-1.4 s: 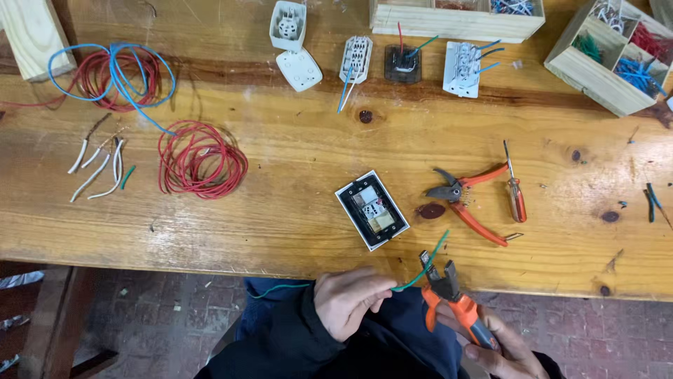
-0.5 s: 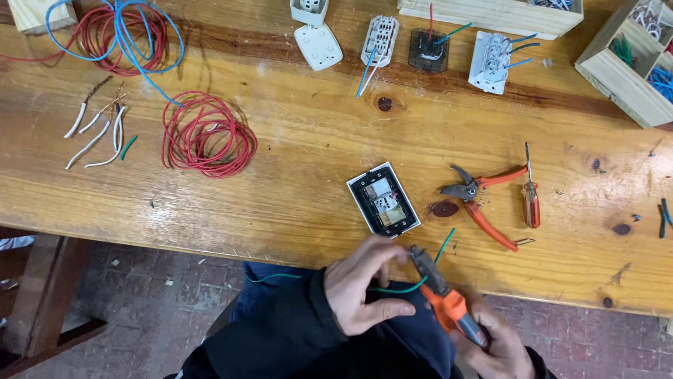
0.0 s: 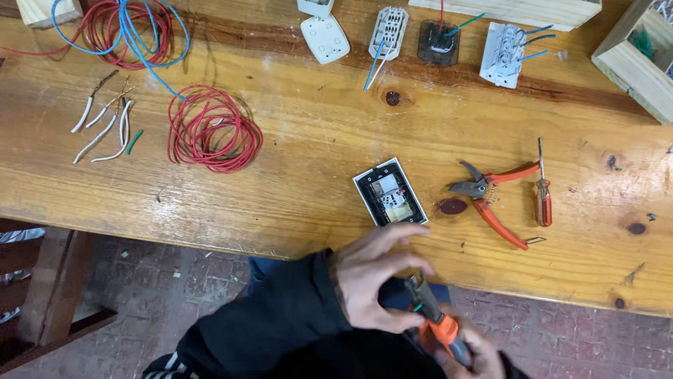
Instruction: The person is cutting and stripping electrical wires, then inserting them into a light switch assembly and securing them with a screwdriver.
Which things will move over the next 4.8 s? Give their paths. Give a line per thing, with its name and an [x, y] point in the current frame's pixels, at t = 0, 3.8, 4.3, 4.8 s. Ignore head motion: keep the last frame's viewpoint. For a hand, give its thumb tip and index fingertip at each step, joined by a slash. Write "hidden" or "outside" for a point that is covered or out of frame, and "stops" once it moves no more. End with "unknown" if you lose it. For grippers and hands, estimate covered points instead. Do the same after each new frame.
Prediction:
long green wire: hidden [219, 132] outside outside
short green wire piece: [420, 286] [266, 193] hidden hidden
left hand: [418, 325]/[428, 274] [250, 205]/[249, 203] outside outside

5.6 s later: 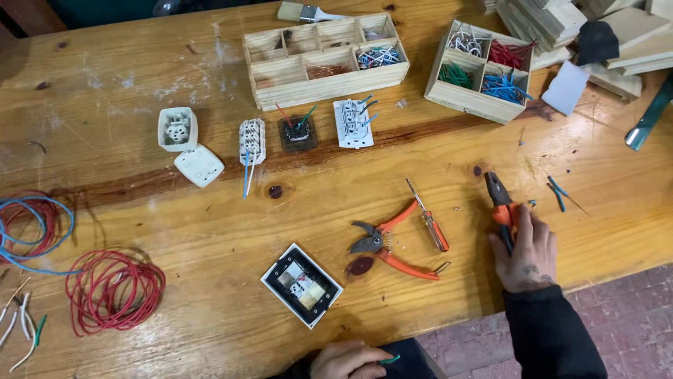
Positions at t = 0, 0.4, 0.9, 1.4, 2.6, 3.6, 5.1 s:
short green wire piece: [390, 360] [393, 359] [373, 336] [378, 346] [348, 316] [364, 291] [371, 297]
orange-handled pruning shears: [386, 241] [386, 241] [386, 241] [386, 241] [435, 246] [395, 304] [389, 300]
red-handled screwdriver: [429, 218] [429, 218] [429, 218] [433, 209] [463, 196] stops
left hand: [384, 372]/[391, 354] [382, 365]/[394, 356] [370, 345]/[376, 344] [370, 355]/[377, 350] [342, 327]/[349, 322] [359, 299]/[370, 290] [360, 312]/[375, 303]
right hand: [491, 238]/[522, 206] [488, 220]/[520, 194] [418, 278]/[413, 265] [442, 229]/[438, 214] [433, 256]/[436, 232] [396, 318]/[401, 288] [383, 304]/[392, 271]

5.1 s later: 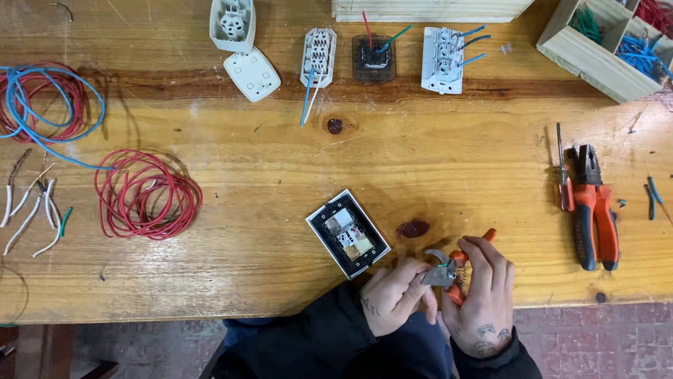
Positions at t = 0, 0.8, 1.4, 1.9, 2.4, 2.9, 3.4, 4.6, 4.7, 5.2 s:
short green wire piece: [440, 266] [439, 272] [437, 260] [434, 262] [435, 262] [439, 277] [433, 268] [431, 280] [430, 284] [435, 295]
orange-handled pruning shears: [455, 274] [461, 279] [454, 274] [492, 237] [502, 211] stops
left hand: [427, 280]/[440, 273] [431, 282]/[434, 291] [429, 278]/[437, 270] [424, 275]/[434, 277] [430, 277]/[430, 269] [429, 281]/[431, 298] [427, 282]/[426, 280] [441, 289]/[429, 279] [438, 290]/[412, 294] [424, 295]/[410, 324]
right hand: [441, 274]/[463, 242] [440, 284]/[445, 240] [456, 285]/[453, 249] [473, 243]/[502, 211] [474, 254]/[468, 237] [483, 250]/[481, 252] [513, 224]/[516, 213] [451, 274]/[445, 276] [444, 278]/[440, 277] [451, 288]/[440, 290]

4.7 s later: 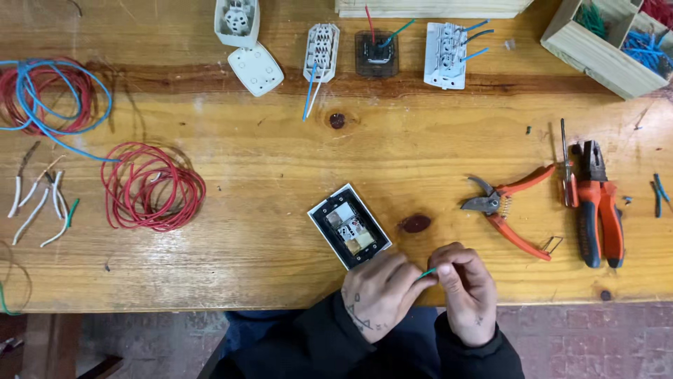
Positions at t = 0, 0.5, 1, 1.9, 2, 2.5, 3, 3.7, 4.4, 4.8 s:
short green wire piece: [429, 273] [435, 284] [428, 283] [401, 294] [399, 299] [402, 341] [393, 326] [355, 288] [359, 283] [383, 240]
left hand: [437, 278]/[411, 283] [423, 285]/[409, 312] [424, 293]/[412, 297] [398, 298]/[391, 292] [394, 300]/[393, 288] [402, 331]/[364, 331] [382, 328]/[374, 285] [339, 274]/[332, 309] [348, 282]/[342, 297] [336, 241]/[337, 216]
right hand: [443, 267]/[440, 267] [451, 276]/[440, 280] [443, 277]/[437, 280] [427, 302]/[416, 298] [412, 305]/[408, 317] [409, 347]/[430, 351] [397, 345]/[418, 341] [440, 309]/[452, 306] [373, 296]/[372, 275] [375, 246]/[385, 235]

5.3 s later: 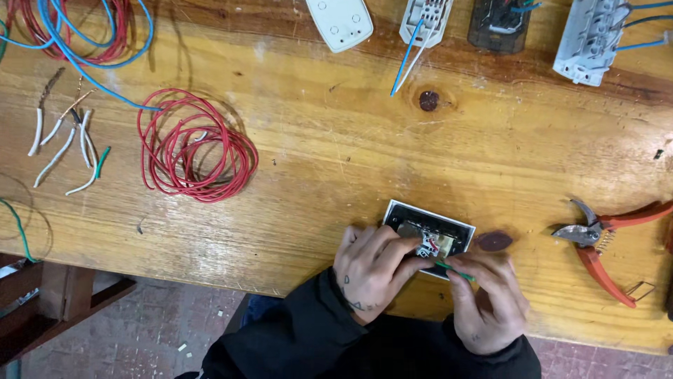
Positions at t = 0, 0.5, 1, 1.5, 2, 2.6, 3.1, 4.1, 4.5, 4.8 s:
short green wire piece: [455, 271] [436, 267] [430, 268] [430, 266] [414, 261] stops
red-handled screwdriver: outside outside outside outside outside outside outside outside [511, 284] [479, 298]
black and white switch assembly: [428, 241] [428, 239] [428, 239] [427, 238] [426, 240] [423, 238] [426, 233] [418, 227] [418, 236] [404, 229]
left hand: [436, 260]/[416, 243] [431, 259]/[414, 247] [429, 258]/[413, 247] [430, 260]/[413, 246] [433, 265]/[411, 248] [430, 274]/[415, 248] [405, 267]/[410, 250] [426, 253]/[432, 220] [428, 255]/[420, 229] [414, 247]/[409, 224]
right hand: [453, 269]/[458, 265] [432, 265]/[440, 261] [428, 262]/[435, 258] [428, 255]/[431, 252] [479, 276]/[474, 266] [462, 291]/[469, 275] [541, 366]/[533, 356] outside [547, 315]/[531, 286] [532, 325]/[512, 298]

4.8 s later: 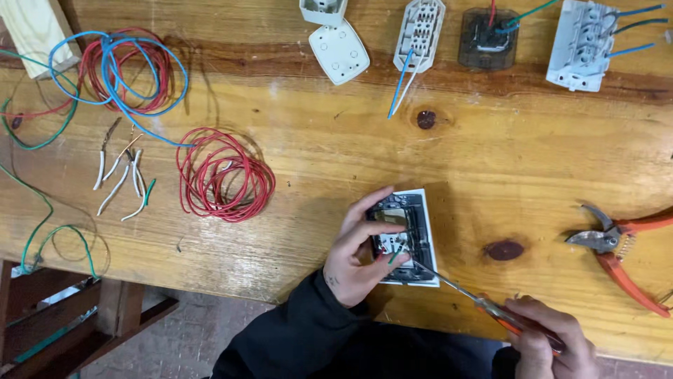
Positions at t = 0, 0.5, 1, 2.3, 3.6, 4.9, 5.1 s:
red-handled screwdriver: [484, 303] [476, 299] [475, 298] [476, 291] [462, 290] [478, 271] [475, 284]
black and white switch assembly: [404, 238] [399, 243] [400, 250] [399, 252] [397, 255] [403, 245] [413, 261]
left hand: [408, 253]/[402, 232] [392, 258]/[403, 239] [397, 262]/[404, 244] [394, 267]/[408, 246] [396, 266]/[399, 243] [408, 259]/[406, 232] [413, 271]/[422, 245]
right hand: [534, 329]/[519, 303] [515, 312]/[507, 297] [490, 319]/[484, 314] [511, 299]/[490, 320] [469, 278]/[475, 298] [489, 295]/[491, 263] [490, 303]/[472, 287]

